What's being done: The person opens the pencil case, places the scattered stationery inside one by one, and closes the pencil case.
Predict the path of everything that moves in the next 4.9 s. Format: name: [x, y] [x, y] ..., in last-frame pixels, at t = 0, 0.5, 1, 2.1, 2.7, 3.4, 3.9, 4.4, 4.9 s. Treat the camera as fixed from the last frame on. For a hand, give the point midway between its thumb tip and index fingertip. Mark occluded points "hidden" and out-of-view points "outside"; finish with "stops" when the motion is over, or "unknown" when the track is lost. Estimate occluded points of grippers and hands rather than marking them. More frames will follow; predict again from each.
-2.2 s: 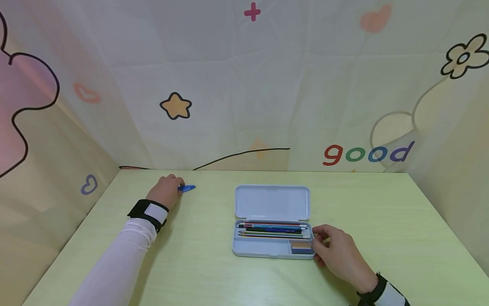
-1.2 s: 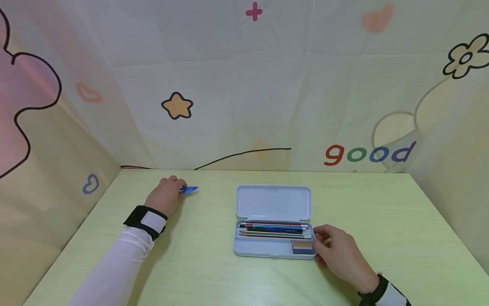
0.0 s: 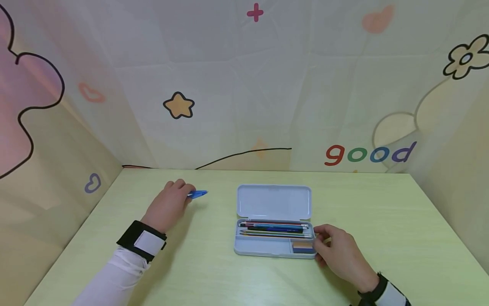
blue drawing compass: [194, 195] [199, 200] [207, 203] [231, 214] [245, 223] [260, 231] [265, 237] [271, 242] [273, 244]
left hand: [199, 194] [203, 198] [212, 203] [233, 212] [245, 220] [257, 226] [262, 231] [268, 234] [268, 236]

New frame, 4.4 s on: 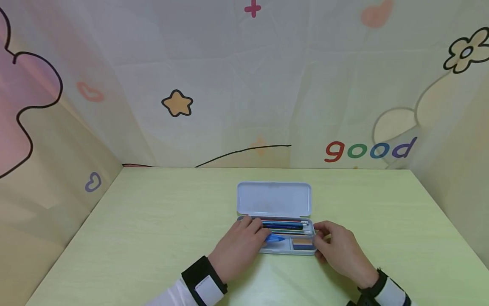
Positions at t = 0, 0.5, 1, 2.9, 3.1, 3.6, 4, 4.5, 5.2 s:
left hand: [268, 231] [268, 233] [271, 234] [268, 237] [268, 236] [268, 236] [269, 237] [266, 231] [247, 203]
right hand: [312, 228] [312, 228] [312, 228] [312, 228] [312, 228] [312, 227] [312, 227] [315, 225] [321, 209]

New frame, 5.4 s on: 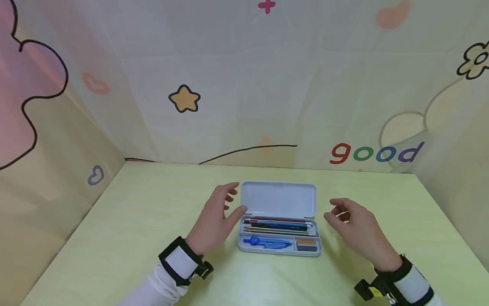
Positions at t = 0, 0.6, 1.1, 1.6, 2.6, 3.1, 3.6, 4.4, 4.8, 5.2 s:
left hand: [245, 193] [243, 179] [245, 182] [246, 183] [246, 181] [248, 181] [248, 183] [250, 188] [251, 191] [252, 195]
right hand: [325, 204] [318, 183] [313, 184] [312, 186] [314, 184] [316, 186] [317, 189] [318, 194] [316, 196] [313, 199]

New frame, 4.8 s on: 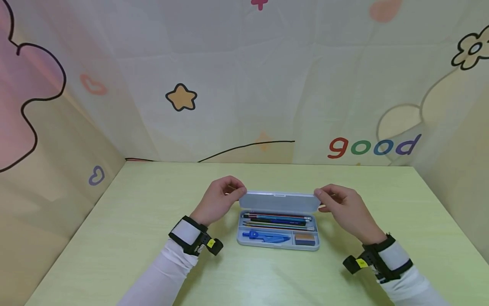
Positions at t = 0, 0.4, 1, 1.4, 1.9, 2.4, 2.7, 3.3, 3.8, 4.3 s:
left hand: [249, 188] [251, 191] [253, 199] [255, 204] [257, 206] [259, 209] [259, 212] [260, 216] stops
right hand: [314, 191] [311, 194] [309, 201] [307, 207] [306, 210] [304, 213] [303, 216] [299, 218] stops

